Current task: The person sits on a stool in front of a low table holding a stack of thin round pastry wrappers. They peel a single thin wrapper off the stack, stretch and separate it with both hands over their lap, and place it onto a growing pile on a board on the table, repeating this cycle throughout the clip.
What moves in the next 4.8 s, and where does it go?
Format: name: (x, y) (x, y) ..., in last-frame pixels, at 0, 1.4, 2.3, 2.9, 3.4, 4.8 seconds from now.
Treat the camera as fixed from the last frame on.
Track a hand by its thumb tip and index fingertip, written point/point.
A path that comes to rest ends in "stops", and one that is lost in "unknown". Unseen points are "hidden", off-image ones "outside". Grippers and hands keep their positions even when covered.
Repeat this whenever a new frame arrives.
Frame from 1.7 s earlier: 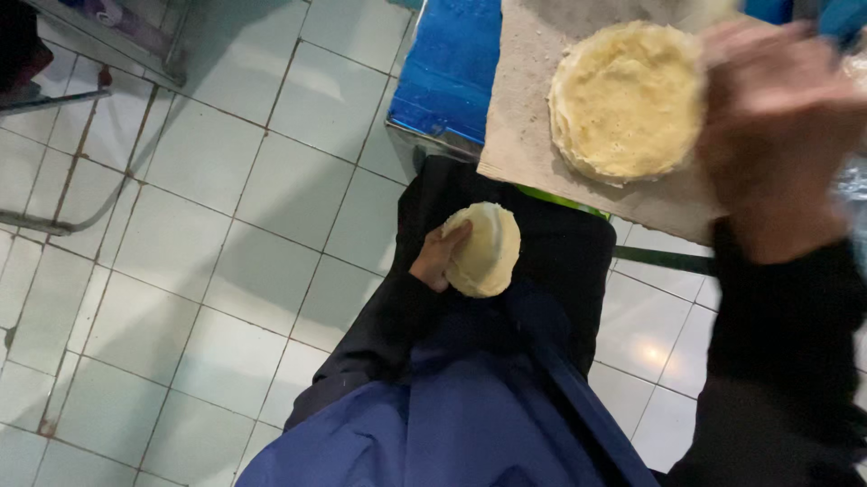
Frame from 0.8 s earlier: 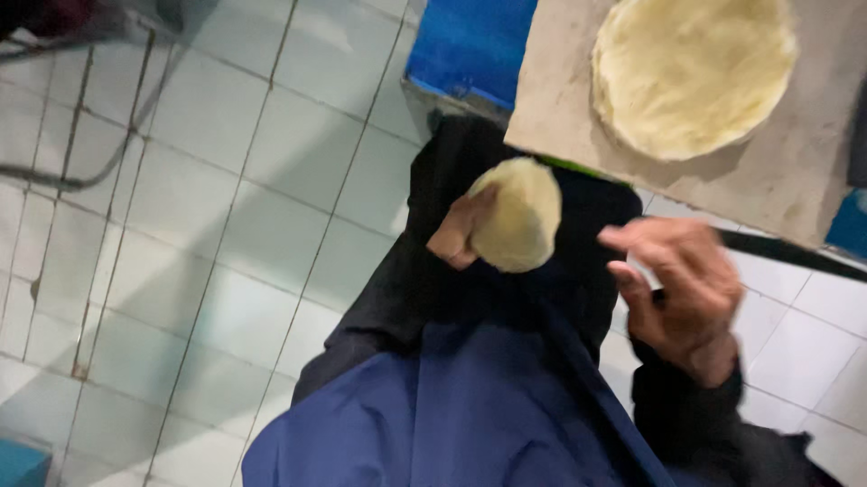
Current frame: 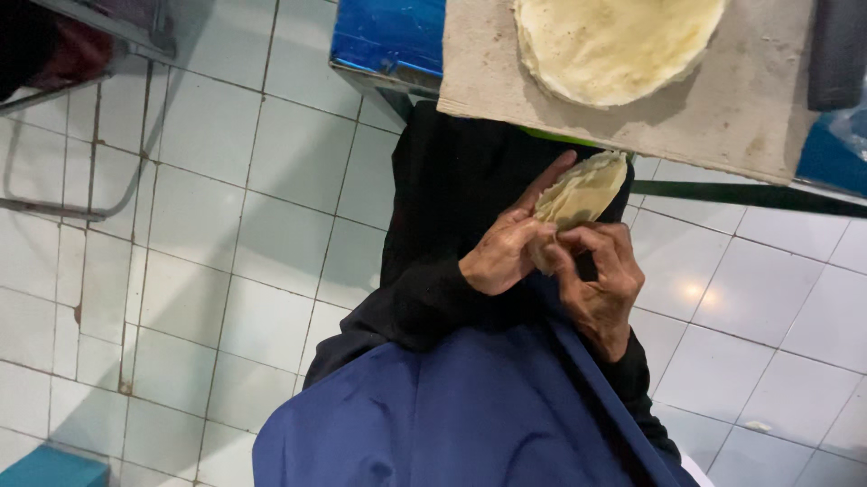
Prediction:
small stack of round pastry wrappers: (581, 192) (479, 216) (471, 203) stops
thin round pastry wrapper: hidden (771, 209) outside outside outside (620, 17)
left hand: (550, 231)/(572, 160) (462, 202)/(475, 177) (459, 192)/(468, 169) stops
right hand: (554, 246)/(574, 237) (785, 217)/(832, 190) outside (584, 101)/(597, 69) (596, 67)/(611, 59) outside

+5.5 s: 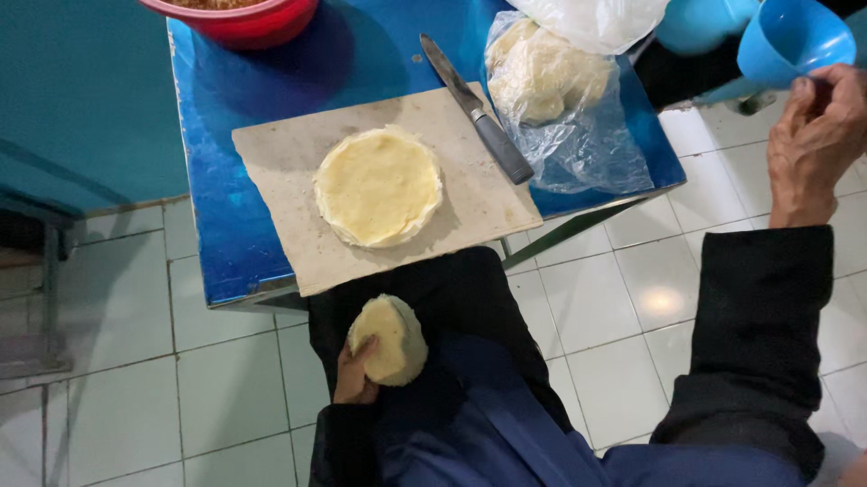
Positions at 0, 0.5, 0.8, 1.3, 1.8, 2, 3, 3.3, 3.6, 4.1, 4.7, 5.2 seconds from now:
small stack of round pastry wrappers: (387, 340) (389, 340) (405, 332) (478, 294) (467, 296) (464, 297) (464, 311) (469, 318) (458, 335) (423, 347) (395, 362) (398, 367)
blue plastic cup: (795, 42) (785, 67) hidden hidden hidden hidden hidden hidden hidden hidden hidden hidden
thin round pastry wrapper: hidden hidden hidden hidden hidden hidden (486, 310) (492, 314) (493, 319) (503, 296) (426, 110) (376, 178)
left hand: (374, 334)/(370, 315) (375, 333)/(373, 316) (385, 329)/(394, 310) (451, 298)/(471, 277) (450, 312)/(460, 275) (453, 313)/(453, 274) (470, 334)/(443, 279) (469, 340)/(447, 285) (442, 346)/(437, 293) (385, 359)/(393, 308) (369, 372)/(374, 329) (373, 376)/(379, 332)

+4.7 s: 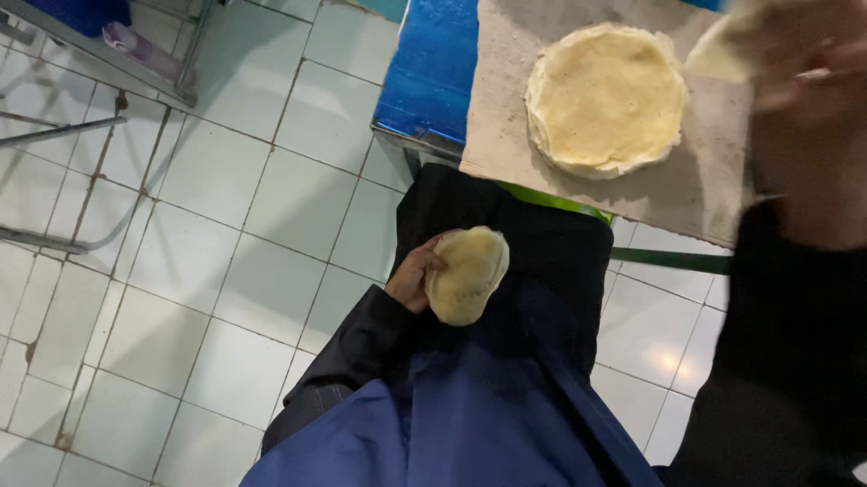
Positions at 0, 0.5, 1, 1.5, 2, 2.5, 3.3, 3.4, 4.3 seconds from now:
small stack of round pastry wrappers: (466, 275) (467, 281) (478, 277) (575, 252) (593, 269) (586, 265) (573, 280) (573, 278) (542, 288)
thin round pastry wrapper: (729, 41) (611, 90) (612, 119) stops
left hand: (440, 267)/(465, 234) (443, 274)/(468, 239) (456, 270)/(479, 233) (543, 277)/(565, 206) (578, 299)/(585, 217) (579, 302)/(580, 220) (565, 288)/(576, 241) (564, 289)/(576, 242) (538, 271)/(548, 268)
right hand: (738, 49)/(748, 47) (564, 133)/(574, 123) (618, 170)/(638, 133) (546, 302)/(568, 283) (592, 304)/(592, 300) (615, 302)/(606, 298) (582, 296)/(592, 285) (576, 298)/(589, 286) (594, 302)/(592, 289)

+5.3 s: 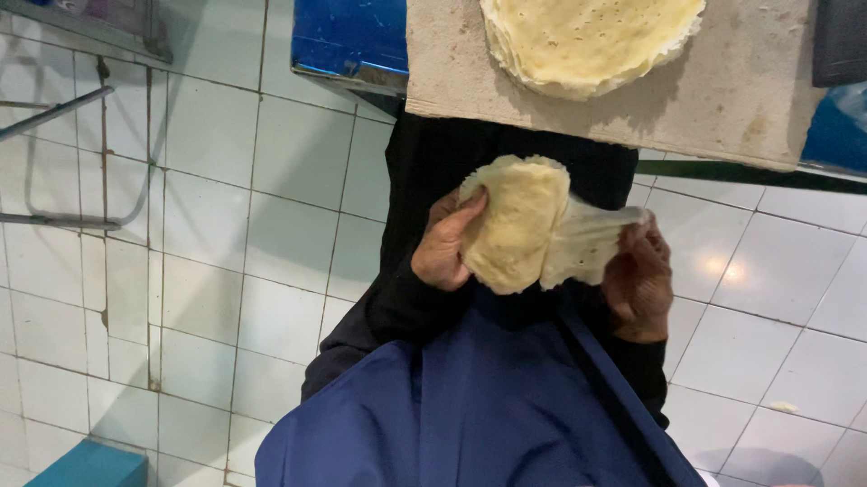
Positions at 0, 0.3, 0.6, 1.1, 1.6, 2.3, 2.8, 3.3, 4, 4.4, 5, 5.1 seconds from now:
small stack of round pastry wrappers: (513, 223) (466, 203) (469, 191) (472, 194) (474, 195) (478, 175) (564, 171) (585, 185) (581, 190) (571, 195) (565, 222) (567, 220)
thin round pastry wrapper: (591, 242) (650, 240) (752, 164) outside outside (584, 12) stops
left hand: (481, 190)/(505, 174) (436, 176)/(468, 163) (447, 163)/(469, 155) (455, 164)/(472, 154) (455, 164)/(472, 156) (454, 160)/(479, 142) (543, 212)/(566, 141) (566, 230)/(580, 141) (574, 231)/(575, 144) (566, 227)/(567, 146) (561, 220)/(569, 167) (561, 220)/(570, 172)
right hand: (637, 228)/(633, 220) (688, 230)/(683, 222) (825, 121)/(840, 95) outside (569, 53)/(557, 31) (582, 131)/(618, 68) (556, 226)/(570, 213) (579, 230)/(587, 220) (618, 217)/(619, 214) (621, 212)/(620, 208) (595, 221)/(601, 211) (579, 231)/(592, 214)

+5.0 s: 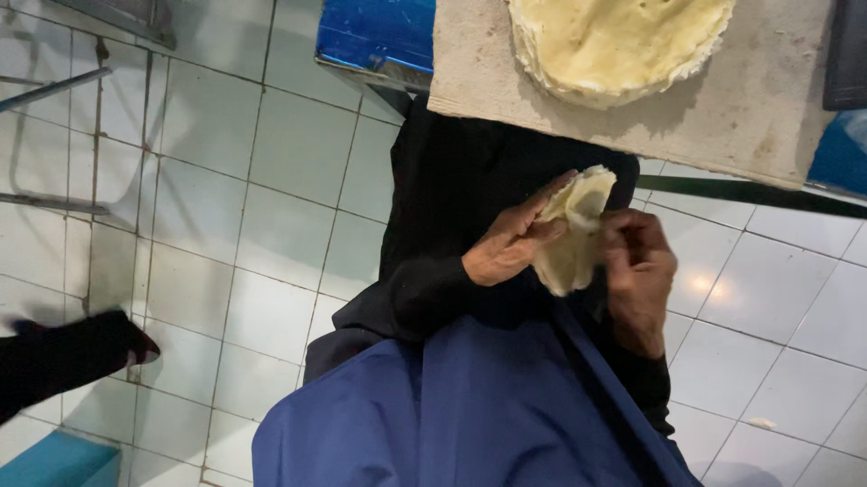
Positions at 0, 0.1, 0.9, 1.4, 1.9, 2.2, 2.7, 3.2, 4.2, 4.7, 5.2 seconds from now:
small stack of round pastry wrappers: (569, 230) (571, 227) (542, 225) (540, 218) (530, 224) (531, 234) (527, 228) (523, 218) (517, 200) (482, 219) (461, 213)
thin round pastry wrapper: (587, 223) (587, 234) (582, 235) (574, 230) (567, 227) (568, 232) (588, 221) (566, 240) (600, 206) (621, 244) (621, 177)
left hand: (565, 227)/(576, 176) (565, 227)/(576, 181) (545, 208)/(556, 205) (538, 203)/(547, 201) (534, 213)/(533, 202) (534, 228)/(533, 209) (516, 202)/(524, 196) (510, 202)/(513, 192) (489, 196)/(498, 176) (446, 188)/(463, 165) (441, 182)/(455, 166)
right hand: (599, 230)/(606, 220) (583, 239)/(596, 223) (603, 231)/(600, 220) (593, 227)/(585, 208) (569, 230)/(572, 214) (573, 237)/(568, 207) (621, 233)/(612, 220) (592, 235)/(576, 200) (633, 219)/(617, 194) (701, 230)/(701, 211) unknown

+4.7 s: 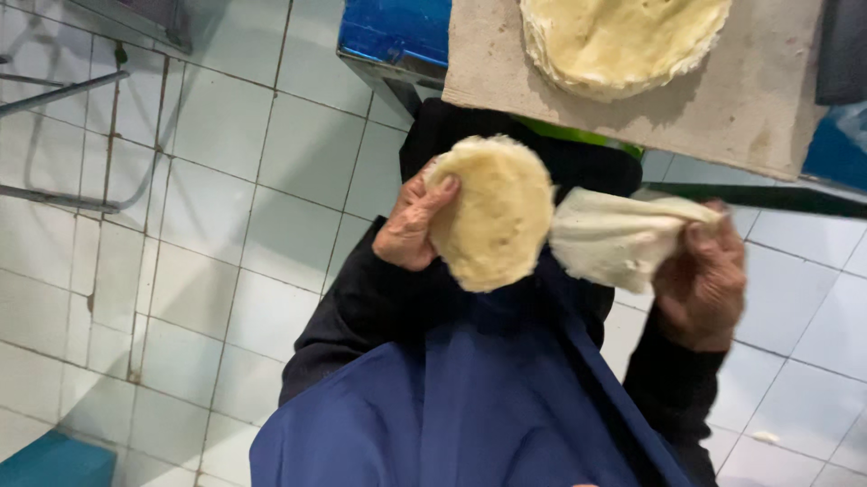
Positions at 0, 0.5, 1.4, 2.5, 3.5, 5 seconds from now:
small stack of round pastry wrappers: (489, 212) (469, 207) (464, 217) (465, 221) (468, 222) (581, 198)
thin round pastry wrapper: (623, 238) (621, 172) outside outside (625, 11) (625, 11)
left hand: (455, 181)/(471, 159) (450, 176)/(463, 162) (452, 189)/(459, 184) (453, 192)/(461, 187) (455, 195)/(464, 187) (544, 255)/(575, 145)

